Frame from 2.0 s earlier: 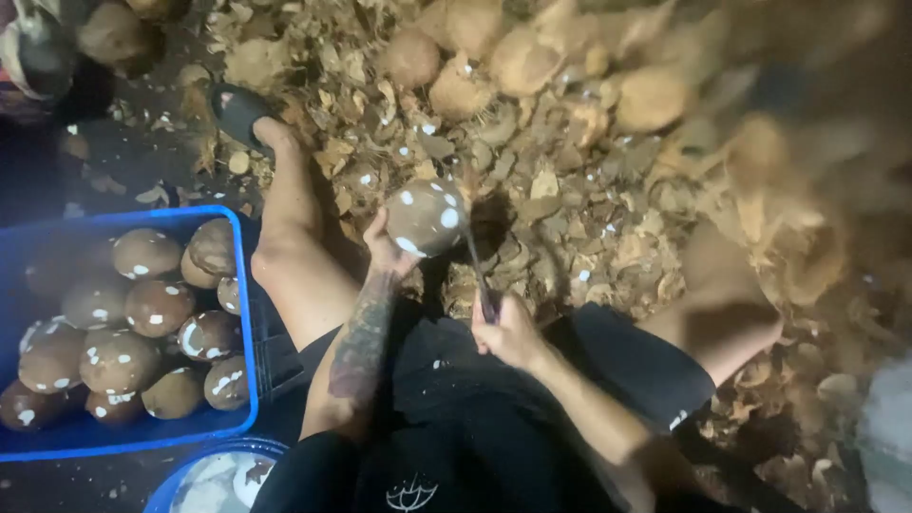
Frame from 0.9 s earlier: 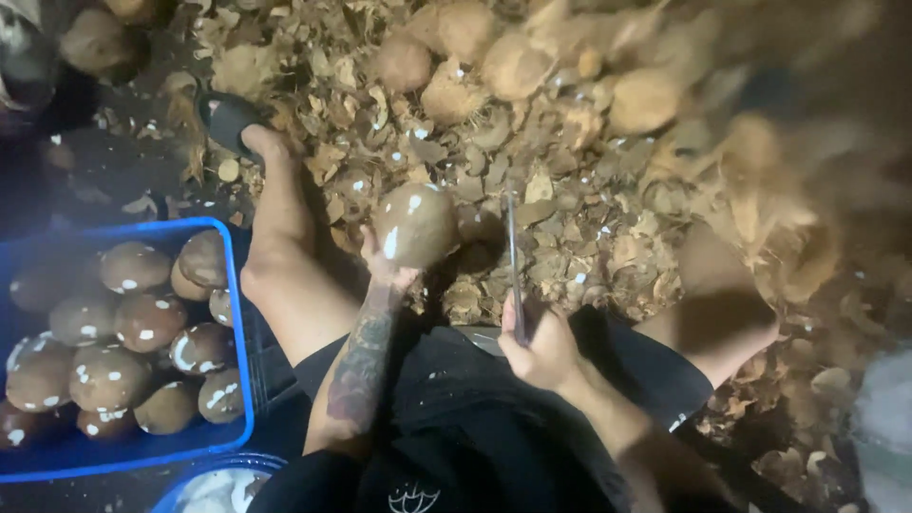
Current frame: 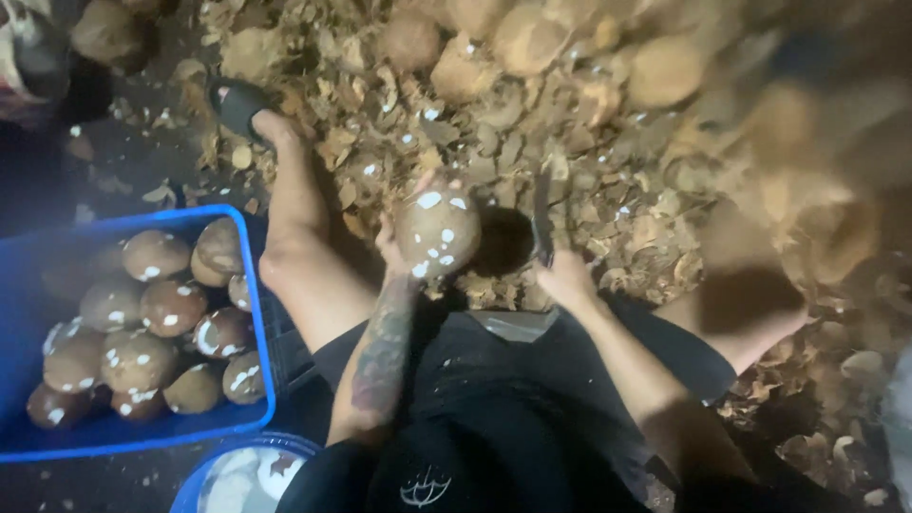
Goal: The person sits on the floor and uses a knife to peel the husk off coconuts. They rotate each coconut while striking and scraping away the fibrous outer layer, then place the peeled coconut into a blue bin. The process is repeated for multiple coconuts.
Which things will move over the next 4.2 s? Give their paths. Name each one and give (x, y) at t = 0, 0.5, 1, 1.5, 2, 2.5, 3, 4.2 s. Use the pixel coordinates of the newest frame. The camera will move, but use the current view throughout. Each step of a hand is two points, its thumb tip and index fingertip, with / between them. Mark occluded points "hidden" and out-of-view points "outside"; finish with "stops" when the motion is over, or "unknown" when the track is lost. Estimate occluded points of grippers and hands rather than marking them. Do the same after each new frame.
curved knife with purple handle: (542, 217) (545, 188) (547, 200) (547, 200) (547, 200) (544, 209) (598, 223) (649, 179)
brown coconut with white spots: (436, 232) (448, 233) (282, 237) (227, 381) stops
left hand: (403, 206)/(437, 205) (411, 207)/(438, 201) (189, 268)/(226, 234) (128, 416)/(209, 400) (133, 345)/(200, 325) (448, 174)/(456, 195) (533, 130)/(526, 125) (525, 145)/(510, 110)
right hand: (526, 264)/(539, 261) (532, 236)/(538, 222) (323, 261)/(332, 207) (268, 368)/(241, 345) (338, 247)/(318, 237) (544, 281)/(558, 275) (586, 250)/(582, 238) (618, 217)/(617, 213)

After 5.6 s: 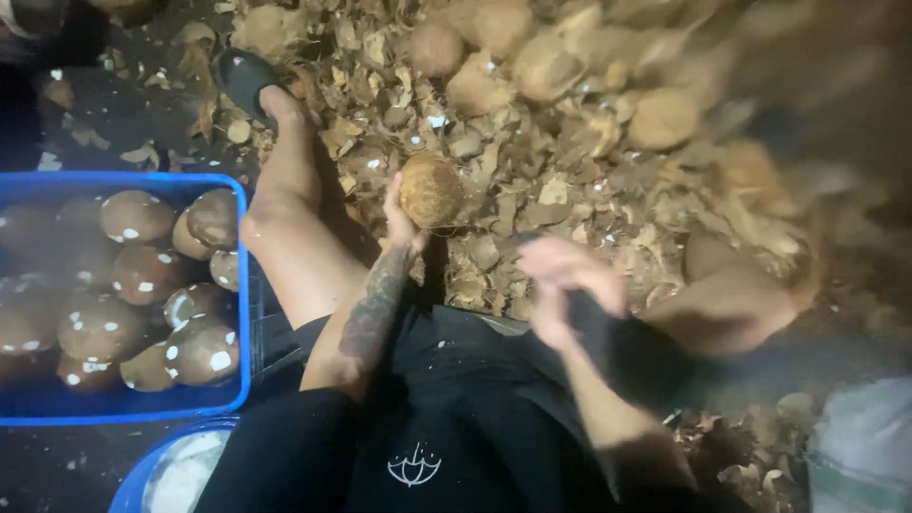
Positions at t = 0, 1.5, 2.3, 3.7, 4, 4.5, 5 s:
curved knife with purple handle: (684, 363) hidden hidden (531, 223) (529, 221) (729, 271) (580, 264)
light tan coconut: (430, 191) (457, 204) (512, 263) (430, 204) (423, 203) (429, 215) (427, 216)
left hand: (395, 168)/(424, 165) (420, 180)/(445, 182) (536, 256)/(554, 233) (393, 171)/(424, 175) (393, 169)/(423, 174) (398, 187)/(428, 191) (406, 186)/(426, 190)
right hand: (509, 281)/(514, 295) (515, 226)/(531, 201) (633, 149)/(577, 214) (503, 284)/(522, 273) (520, 276)/(522, 277) (540, 316)/(543, 316) (500, 331)/(508, 338)

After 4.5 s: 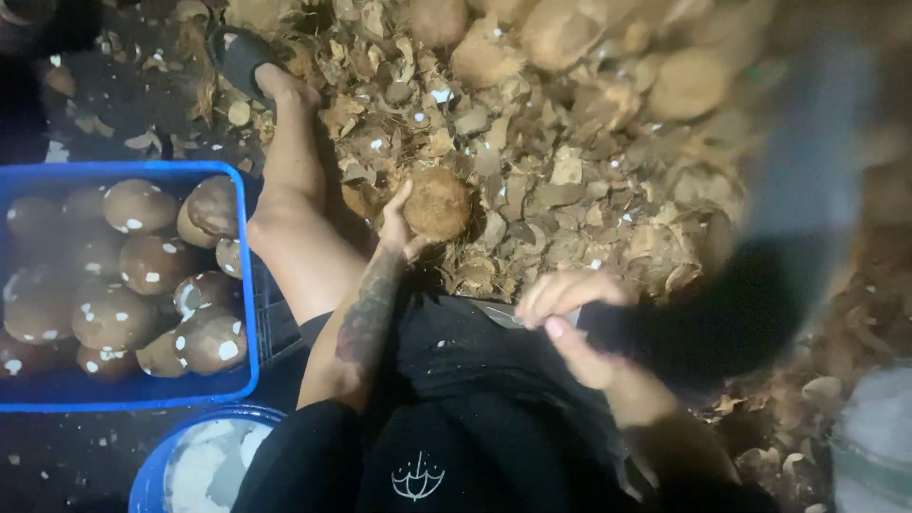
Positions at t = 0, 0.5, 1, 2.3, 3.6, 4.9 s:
curved knife with purple handle: (755, 285) (588, 262) (522, 266) (655, 276) (508, 267) (510, 246)
left hand: (403, 176)/(435, 178) (411, 174)/(433, 176) (404, 171)/(435, 175) (387, 177)/(413, 172) (394, 168)/(422, 160) (402, 180)/(440, 183)
right hand: (546, 320)/(550, 320) (507, 330)/(515, 337) (498, 315)/(504, 327) (529, 304)/(531, 312) (502, 302)/(507, 313) (510, 315)/(518, 322)

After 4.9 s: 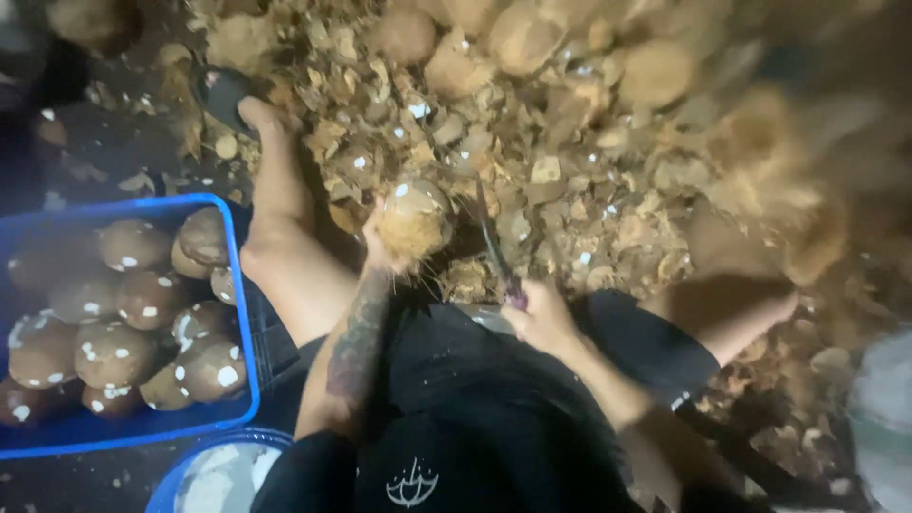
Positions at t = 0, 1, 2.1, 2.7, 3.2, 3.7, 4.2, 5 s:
curved knife with purple handle: (494, 245) (498, 268) (552, 228) (603, 252) (522, 237) (563, 339) (617, 335) (550, 171)
light tan coconut: (415, 219) (426, 236) (406, 217) (411, 206) (401, 197) (430, 222) (417, 227) (423, 205)
left hand: (382, 192)/(422, 192) (397, 195)/(418, 193) (368, 186)/(399, 185) (365, 193)/(397, 185) (346, 203)/(396, 174) (404, 182)/(426, 189) (391, 193)/(417, 195) (377, 196)/(418, 180)
right hand: (502, 313)/(511, 319) (491, 311)/(498, 322) (507, 299)/(514, 308) (502, 299)/(509, 316) (506, 290)/(505, 293) (497, 316)/(496, 323) (502, 305)/(507, 295) (493, 280)/(499, 278)

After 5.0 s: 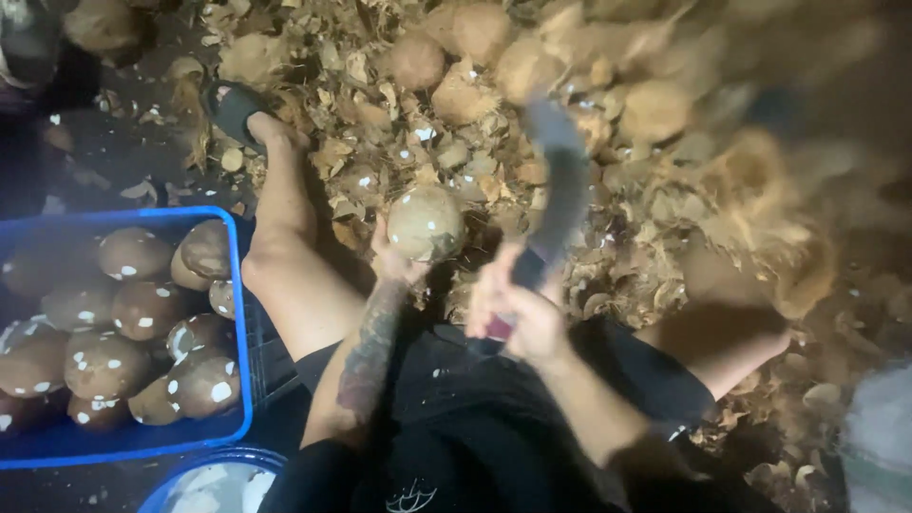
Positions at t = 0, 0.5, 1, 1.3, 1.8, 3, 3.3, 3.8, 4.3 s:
curved knife with purple handle: (556, 200) (590, 353) (700, 369) (491, 290) (758, 353) (474, 257) (560, 250) (484, 266) (535, 214)
light tan coconut: (426, 224) (426, 240) (418, 225) (413, 230) (421, 230) (423, 224) (413, 233) (432, 239) (443, 260)
left hand: (381, 214)/(422, 199) (390, 212)/(418, 208) (381, 202)/(413, 199) (374, 199)/(408, 192) (391, 208)/(415, 207) (384, 215)/(414, 197) (380, 204)/(406, 195) (408, 210)/(431, 202) (424, 220)/(443, 221)
right hand: (496, 303)/(503, 301) (497, 318)/(500, 321) (519, 322)/(533, 333) (492, 325)/(495, 337) (538, 330)/(549, 341) (456, 311)/(464, 306) (485, 309)/(498, 314) (500, 324)/(508, 313) (523, 264)/(536, 248)

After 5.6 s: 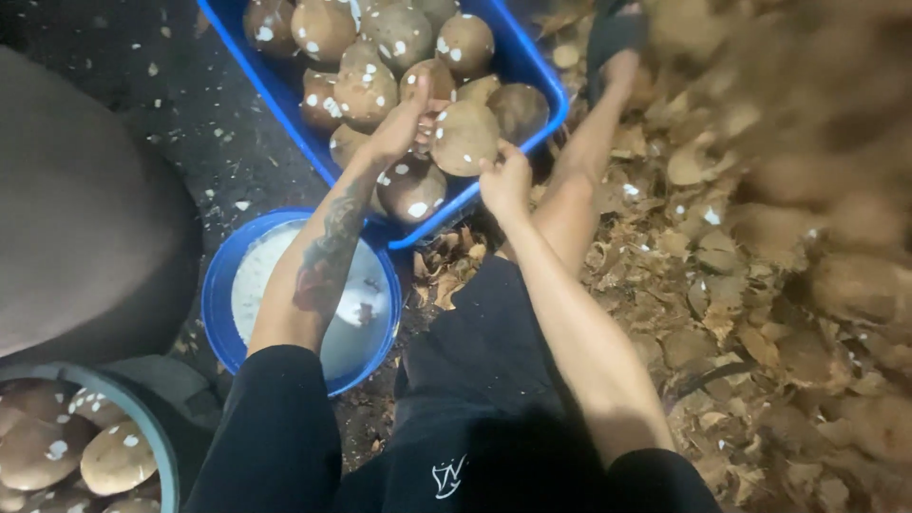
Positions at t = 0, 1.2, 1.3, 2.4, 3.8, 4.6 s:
curved knife with purple handle: (705, 379) (706, 314) (702, 314) (859, 406) (721, 474) (690, 352)
light tan coconut: (465, 138) (371, 151) stops
fibrous husked coconut: hidden hidden hidden (770, 250) (579, 223) (599, 238)
left hand: (412, 74)/(461, 116) (677, 225)/(670, 222) (698, 235)/(691, 230) (785, 207)/(789, 229) (563, 189)/(572, 192) (600, 198)/(604, 210)
right hand: (480, 162)/(481, 146) (608, 348)/(639, 353) (608, 353)/(633, 357) (737, 415)/(740, 415) (620, 370)/(613, 383) (593, 374)/(588, 384)

